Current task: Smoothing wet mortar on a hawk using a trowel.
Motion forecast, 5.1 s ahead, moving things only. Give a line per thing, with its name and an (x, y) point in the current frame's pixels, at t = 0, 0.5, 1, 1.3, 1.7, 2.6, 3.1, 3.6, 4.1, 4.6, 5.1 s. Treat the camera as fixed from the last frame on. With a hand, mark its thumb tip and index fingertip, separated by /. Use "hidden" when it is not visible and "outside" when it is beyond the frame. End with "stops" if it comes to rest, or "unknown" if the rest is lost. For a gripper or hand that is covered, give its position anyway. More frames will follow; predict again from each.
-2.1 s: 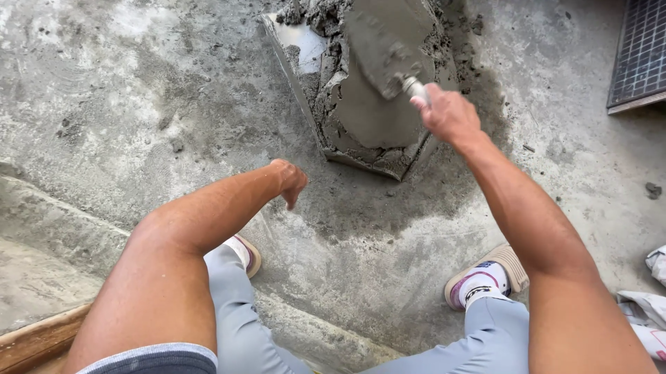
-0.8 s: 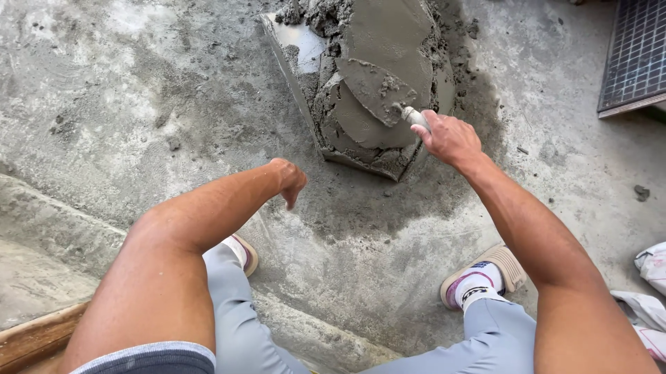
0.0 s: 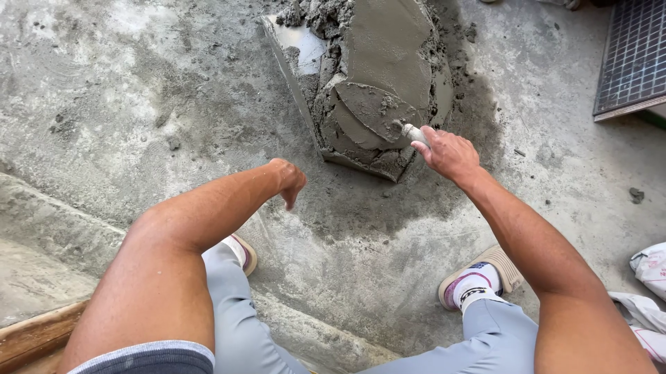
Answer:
pointed trowel with white handle: (391, 122) (388, 161) (425, 52) (412, 35) (391, 81) (429, 37) (402, 110) (406, 103) (400, 91) (391, 123) (389, 169)
right hand: (416, 143)/(422, 133) (418, 177)/(423, 168) (439, 89)/(452, 85) (425, 70)/(434, 71) (414, 112)/(423, 103) (441, 75)/(449, 68) (429, 132)/(434, 119) (430, 132)/(433, 118) (424, 116)/(430, 106) (415, 144)/(420, 131) (418, 175)/(417, 161)

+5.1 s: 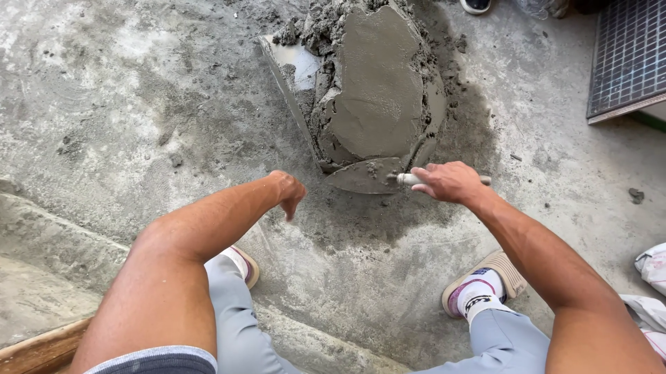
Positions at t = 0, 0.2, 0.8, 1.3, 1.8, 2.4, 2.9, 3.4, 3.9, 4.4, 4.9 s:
pointed trowel with white handle: (389, 178) (393, 114) (376, 126) (390, 96) (376, 139) (412, 67) (395, 173) (426, 63) (417, 128) (419, 98) (402, 58)
right hand: (418, 183)/(416, 169) (422, 136)/(427, 124) (404, 148)/(408, 139) (415, 125)/(421, 114) (403, 155)/(407, 143) (429, 103)/(436, 93) (424, 184)/(423, 167) (441, 97)/(446, 85) (443, 150)/(444, 136) (433, 127)/(439, 111) (414, 89)/(421, 86)

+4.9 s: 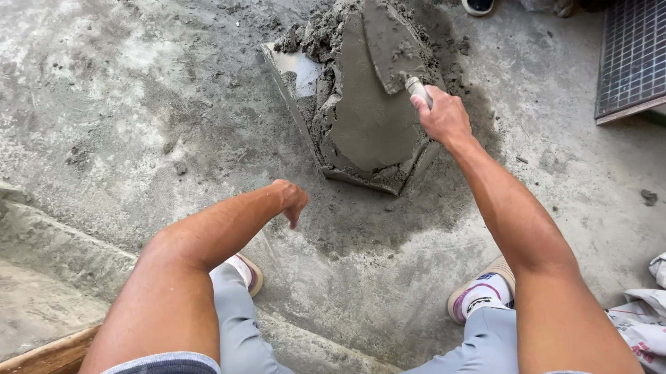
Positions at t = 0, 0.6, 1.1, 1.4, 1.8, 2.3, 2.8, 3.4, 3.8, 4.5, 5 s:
pointed trowel with white handle: (400, 66) (382, 129) (406, 139) (441, 146) (497, 106) (399, 81) (394, 131) (493, 136) (411, 67) (397, 145) (499, 149)
right hand: (412, 97)/(419, 94) (408, 146)/(412, 132) (436, 157)/(439, 144) (472, 165)/(473, 150) (513, 139)/(518, 128) (415, 108)/(423, 107) (423, 148)/(428, 135) (517, 161)/(525, 161) (427, 100)/(436, 98) (428, 162)/(432, 149) (523, 172)/(537, 178)

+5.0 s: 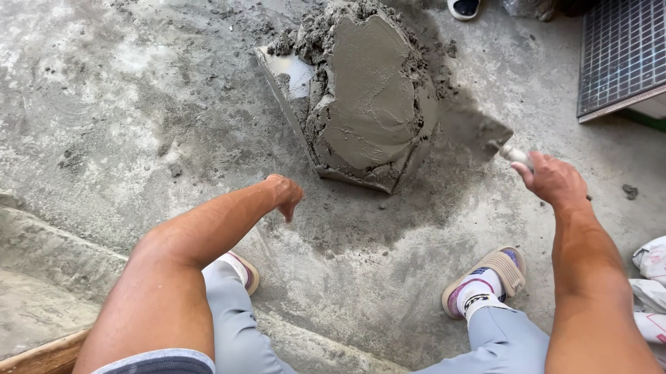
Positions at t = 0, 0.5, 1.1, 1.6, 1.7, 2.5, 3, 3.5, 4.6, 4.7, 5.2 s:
pointed trowel with white handle: (491, 141) (403, 67) (381, 192) (395, 62) (383, 83) (417, 69) (419, 153) (406, 104) (322, 13) (307, 29) (311, 71)
left hand: (285, 225)/(290, 204) (286, 225)/(286, 205) (285, 225)/(284, 209) (284, 228)/(283, 212) (282, 226)/(281, 209) (282, 227)/(283, 208) (284, 223)/(288, 202) (405, 192)/(382, 176) (324, 41)/(316, 56) (320, 69)/(302, 69) (303, 111)/(298, 104)
right hand: (515, 163)/(529, 169) (422, 96)/(431, 95) (412, 194)/(413, 178) (414, 91)/(422, 87) (407, 109)/(414, 102) (434, 95)/(442, 89) (448, 169)/(445, 154) (418, 156)/(428, 136) (374, 243)/(370, 211) (371, 242)/(365, 212) (363, 247)/(357, 221)

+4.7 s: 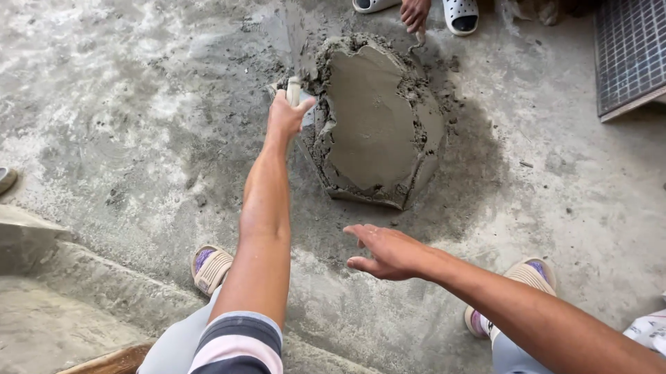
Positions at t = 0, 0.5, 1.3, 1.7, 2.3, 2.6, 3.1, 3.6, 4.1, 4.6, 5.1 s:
pointed trowel with white handle: (295, 69) (306, 104) (319, 105) (323, 126) (294, 105) (296, 103) (310, 102) (314, 103) (321, 108) (304, 112) (308, 107)
left hand: (309, 102)/(295, 103) (301, 140)/(297, 134) (309, 144)/(305, 134) (312, 165)/(308, 153) (290, 135)/(286, 131) (288, 133)/(285, 131) (302, 133)/(299, 133) (312, 144)/(303, 134) (315, 145)/(306, 132) (302, 150)/(296, 141) (302, 142)/(297, 136)
right hand: (353, 263)/(351, 233) (346, 268)/(344, 242) (343, 272)/(341, 252) (339, 274)/(338, 252) (341, 271)/(341, 251) (340, 268)/(343, 250) (337, 271)/(337, 254) (339, 275)/(337, 258) (334, 274)/(333, 255) (334, 265)/(335, 247) (337, 264)/(337, 248)

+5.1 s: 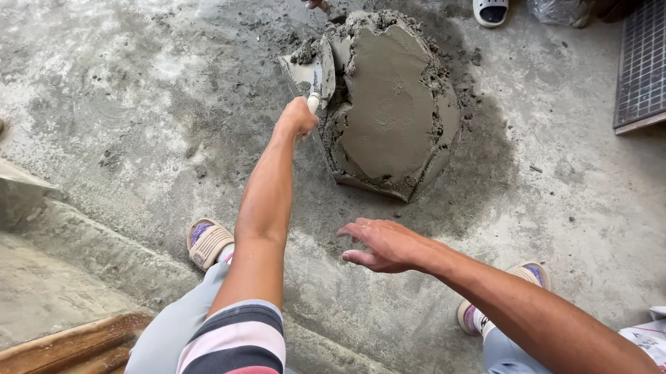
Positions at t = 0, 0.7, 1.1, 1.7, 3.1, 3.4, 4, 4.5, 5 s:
pointed trowel with white handle: (322, 85) (346, 78) (419, 44) (408, 93) (356, 108) (381, 92) (371, 114) (387, 75) (358, 134)
left hand: (312, 122)/(307, 115) (333, 117)/(328, 103) (393, 98)/(383, 84) (368, 129)/(362, 124) (339, 255)/(340, 233) (335, 258)/(338, 236) (331, 252)/(336, 228) (310, 236)/(314, 213) (295, 211)/(297, 200)
right hand: (346, 254)/(345, 237) (346, 253)/(346, 236) (348, 256)/(342, 231) (350, 238)/(353, 216) (388, 139)/(400, 143) (409, 129)/(422, 136) (406, 140)/(415, 143) (415, 108)/(426, 113) (395, 148)/(408, 150)

